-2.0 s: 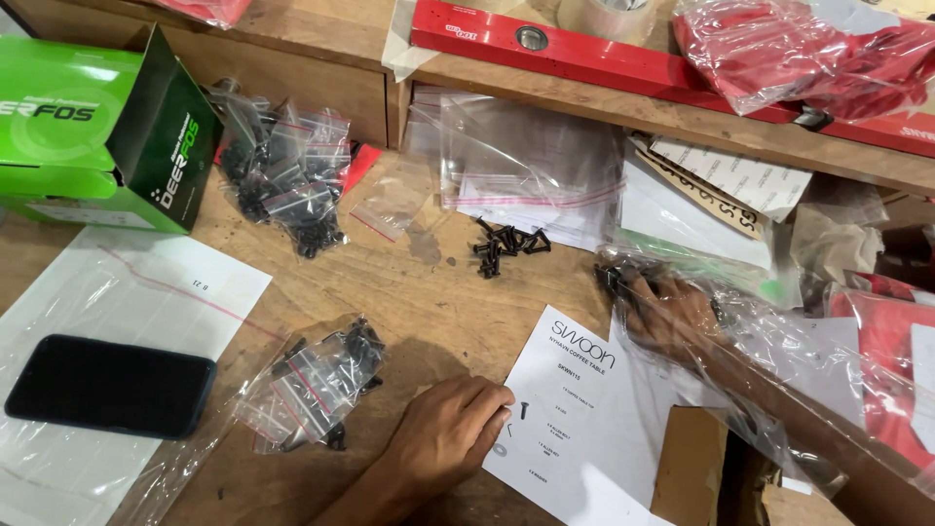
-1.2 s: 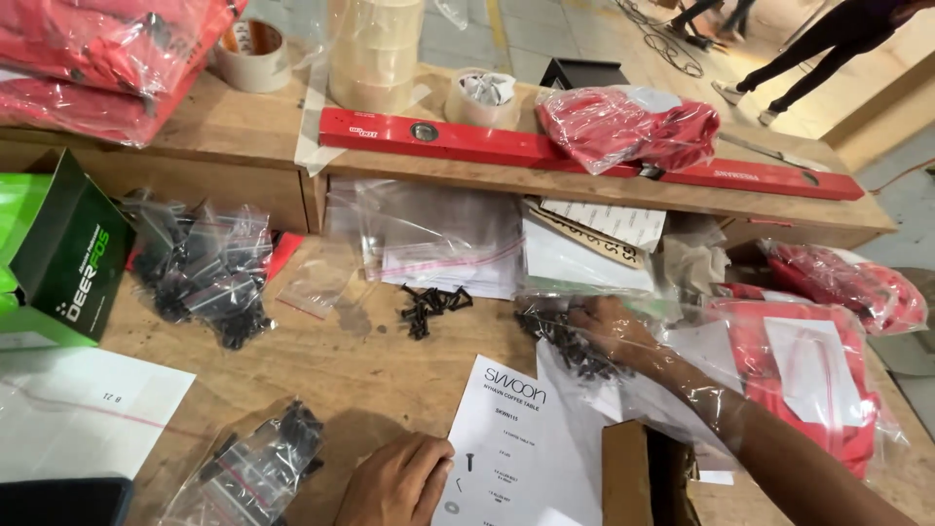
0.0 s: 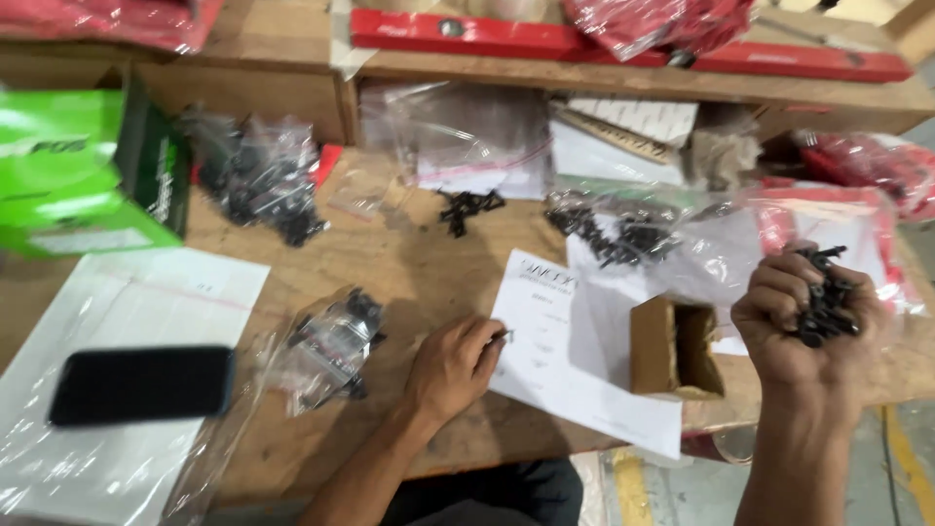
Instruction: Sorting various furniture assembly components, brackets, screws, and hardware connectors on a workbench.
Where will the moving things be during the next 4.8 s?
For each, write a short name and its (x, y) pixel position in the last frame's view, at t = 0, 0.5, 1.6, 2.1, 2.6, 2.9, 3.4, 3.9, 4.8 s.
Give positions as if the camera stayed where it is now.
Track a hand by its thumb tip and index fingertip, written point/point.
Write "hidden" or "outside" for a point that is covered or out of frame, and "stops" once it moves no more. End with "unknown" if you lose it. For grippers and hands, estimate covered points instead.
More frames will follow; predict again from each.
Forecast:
handful of black screws: (823, 297) (546, 286) (495, 208) (480, 213) (479, 207) (456, 196) (478, 208) stops
left hand: (499, 339)/(498, 331) (468, 318)/(465, 308) (463, 310)/(461, 308) (457, 309)/(454, 304) (456, 307)/(452, 304) (462, 308)/(456, 305) (456, 318)/(457, 301) (469, 315)/(465, 305) (460, 316)/(454, 310)
right hand: (841, 268)/(822, 272) (546, 255)/(533, 249) (506, 189)/(500, 176) (489, 185)/(477, 162) (510, 174)/(502, 162) (447, 200)/(466, 173) (451, 270)/(467, 221) (486, 354)/(485, 332) (475, 351)/(472, 332)

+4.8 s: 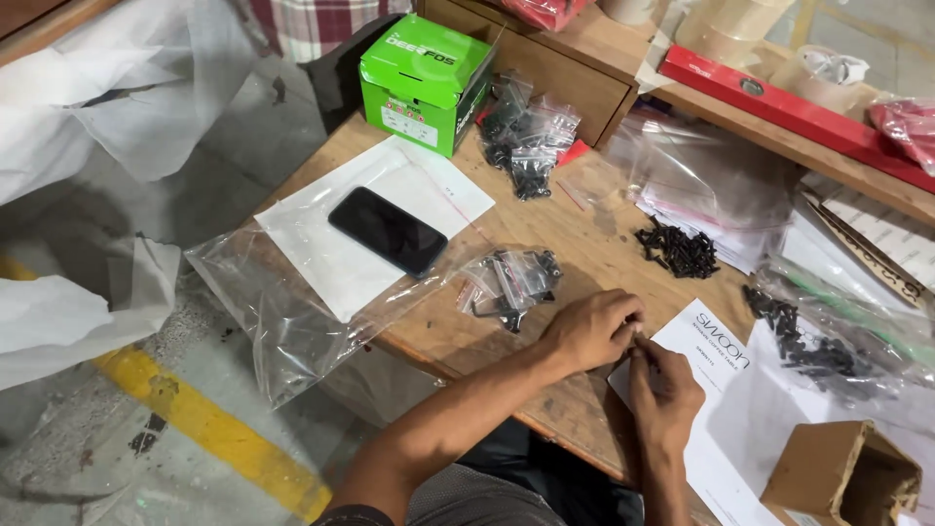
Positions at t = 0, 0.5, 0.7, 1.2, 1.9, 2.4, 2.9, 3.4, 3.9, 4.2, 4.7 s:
small clear zip bag: (584, 186) (584, 186) (593, 183) (614, 189) (632, 288) (630, 289) (629, 286) (631, 277) (626, 279) stops
left hand: (633, 326)/(632, 318) (629, 327)/(636, 312) (631, 323)/(637, 309) (623, 297)/(619, 287) (638, 292)/(635, 289) (651, 298)/(640, 298) (643, 294)/(635, 298) (640, 293)/(634, 285) (631, 290)/(631, 289) (637, 292)/(634, 291) (642, 298)/(638, 295)
right hand: (637, 356)/(643, 339) (659, 248)/(659, 234) (600, 203)/(605, 189) (624, 188)/(616, 191) (651, 307)/(657, 294) (643, 310)/(646, 288) stops

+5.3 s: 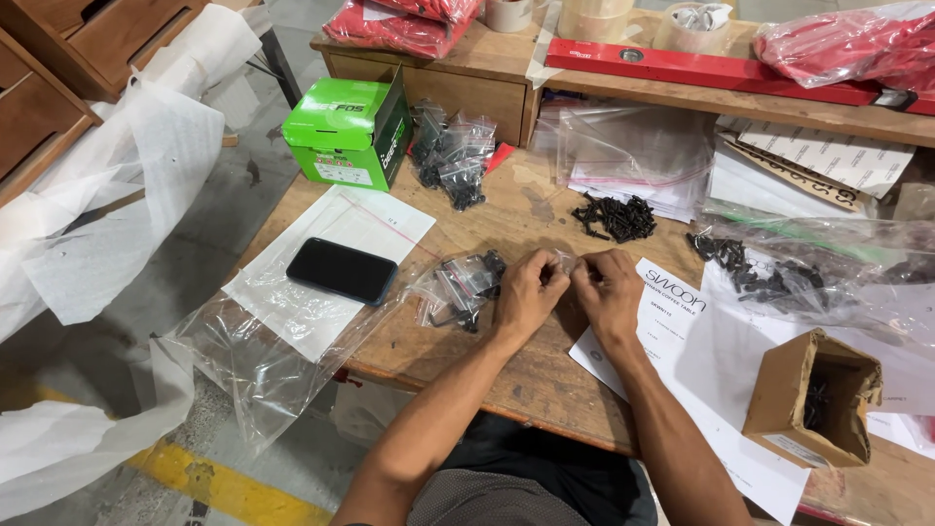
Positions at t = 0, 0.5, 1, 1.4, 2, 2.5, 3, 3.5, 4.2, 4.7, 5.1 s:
small clear zip bag: (567, 263) (568, 254) (549, 268) (548, 277) (522, 248) (525, 257) (509, 247) (516, 251) stops
left hand: (563, 274)/(557, 274) (562, 276)/(554, 282) (548, 267)/(543, 255) (541, 253)/(539, 242) (539, 234)/(569, 237) (547, 232)/(587, 248) (523, 231)/(555, 230) (531, 233)/(568, 237) (530, 234)/(565, 236) (530, 234)/(567, 236) (534, 235)/(573, 238)
right hand: (580, 265)/(581, 262) (585, 261)/(587, 249) (570, 275)/(572, 259) (631, 251)/(628, 231) (621, 251)/(623, 236) (626, 254)/(614, 239) (614, 248)/(619, 244) (597, 241)/(597, 227) (632, 236)/(633, 224) (620, 240)/(623, 235) (601, 252)/(589, 236)

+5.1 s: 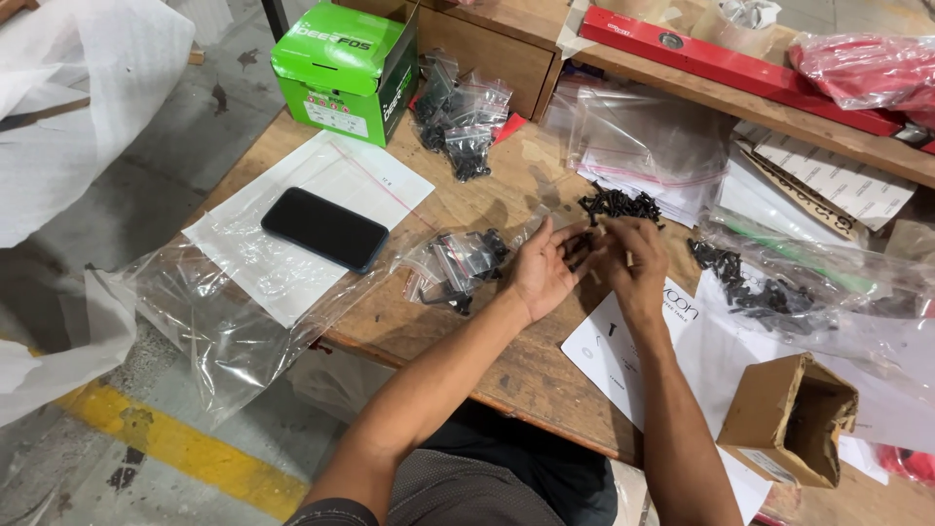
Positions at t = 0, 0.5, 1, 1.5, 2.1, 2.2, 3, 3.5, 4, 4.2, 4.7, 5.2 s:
right hand: (615, 243)/(607, 226) (664, 239)/(672, 221) (672, 233)/(677, 223) (620, 235)/(613, 213) (644, 239)/(658, 228) (650, 237)/(661, 226) (599, 256)/(595, 241) (662, 239)/(661, 223) (646, 241)/(660, 228) (655, 238)/(660, 232) (614, 242)/(613, 232) (647, 237)/(644, 224)

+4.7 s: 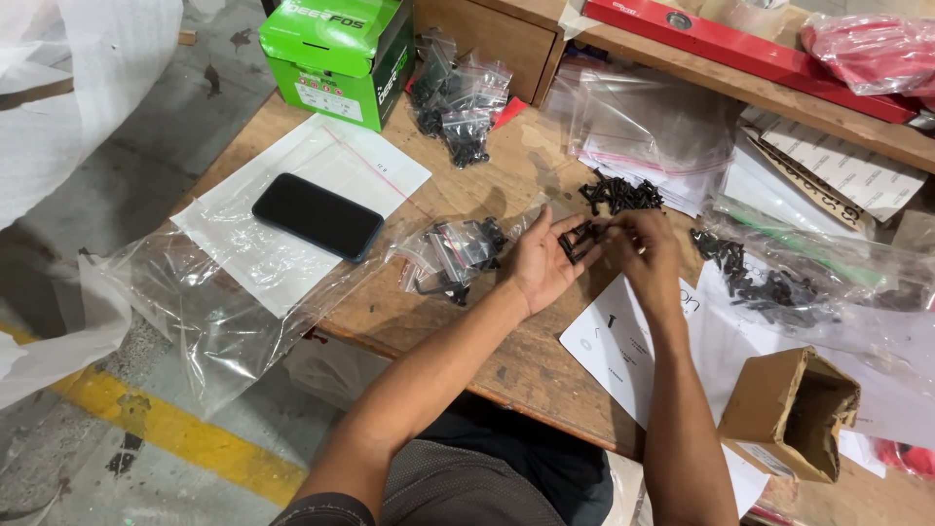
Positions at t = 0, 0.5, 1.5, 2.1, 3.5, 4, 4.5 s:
left hand: (545, 205)/(588, 216) (547, 205)/(590, 215) (547, 206)/(591, 217) (548, 207)/(590, 218) (540, 207)/(583, 216) (526, 200)/(580, 207) (522, 200)/(577, 205)
right hand: (616, 231)/(615, 221) (650, 227)/(647, 213) (605, 238)/(598, 221) (606, 229)/(603, 221) (635, 217)/(643, 213) (595, 258)/(593, 241) (589, 259)/(586, 240)

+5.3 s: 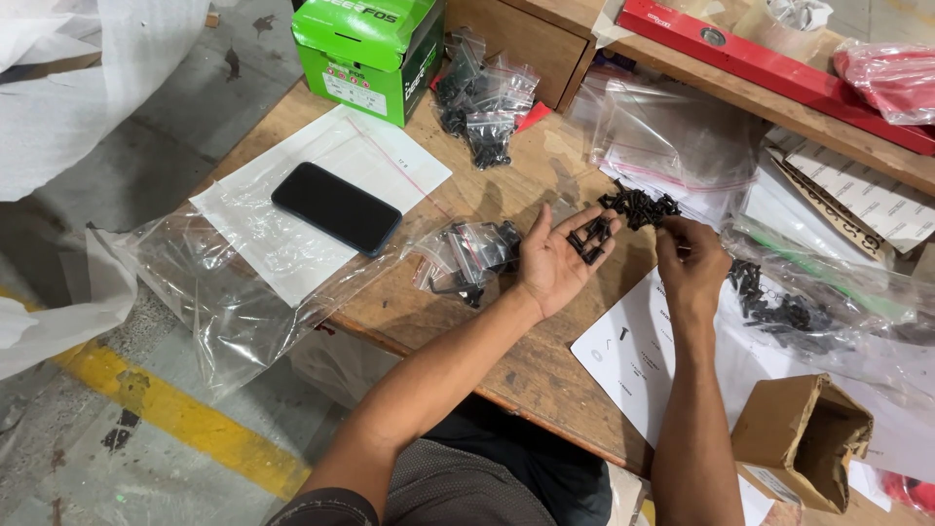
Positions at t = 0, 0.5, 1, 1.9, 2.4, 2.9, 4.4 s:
small clear zip bag: (532, 216) (537, 216) (550, 210) (543, 218) (541, 219) (540, 218) (559, 229)
left hand: (543, 201)/(598, 207) (547, 202)/(603, 210) (546, 201)/(601, 210) (556, 205)/(611, 218) (553, 204)/(608, 217) (550, 204)/(606, 215) (585, 223)/(611, 225)
right hand: (655, 234)/(659, 220) (628, 230)/(650, 230) (665, 233)/(671, 231) (634, 233)/(630, 214) (655, 237)/(672, 221) (660, 255)/(669, 247) (685, 227)/(682, 218)

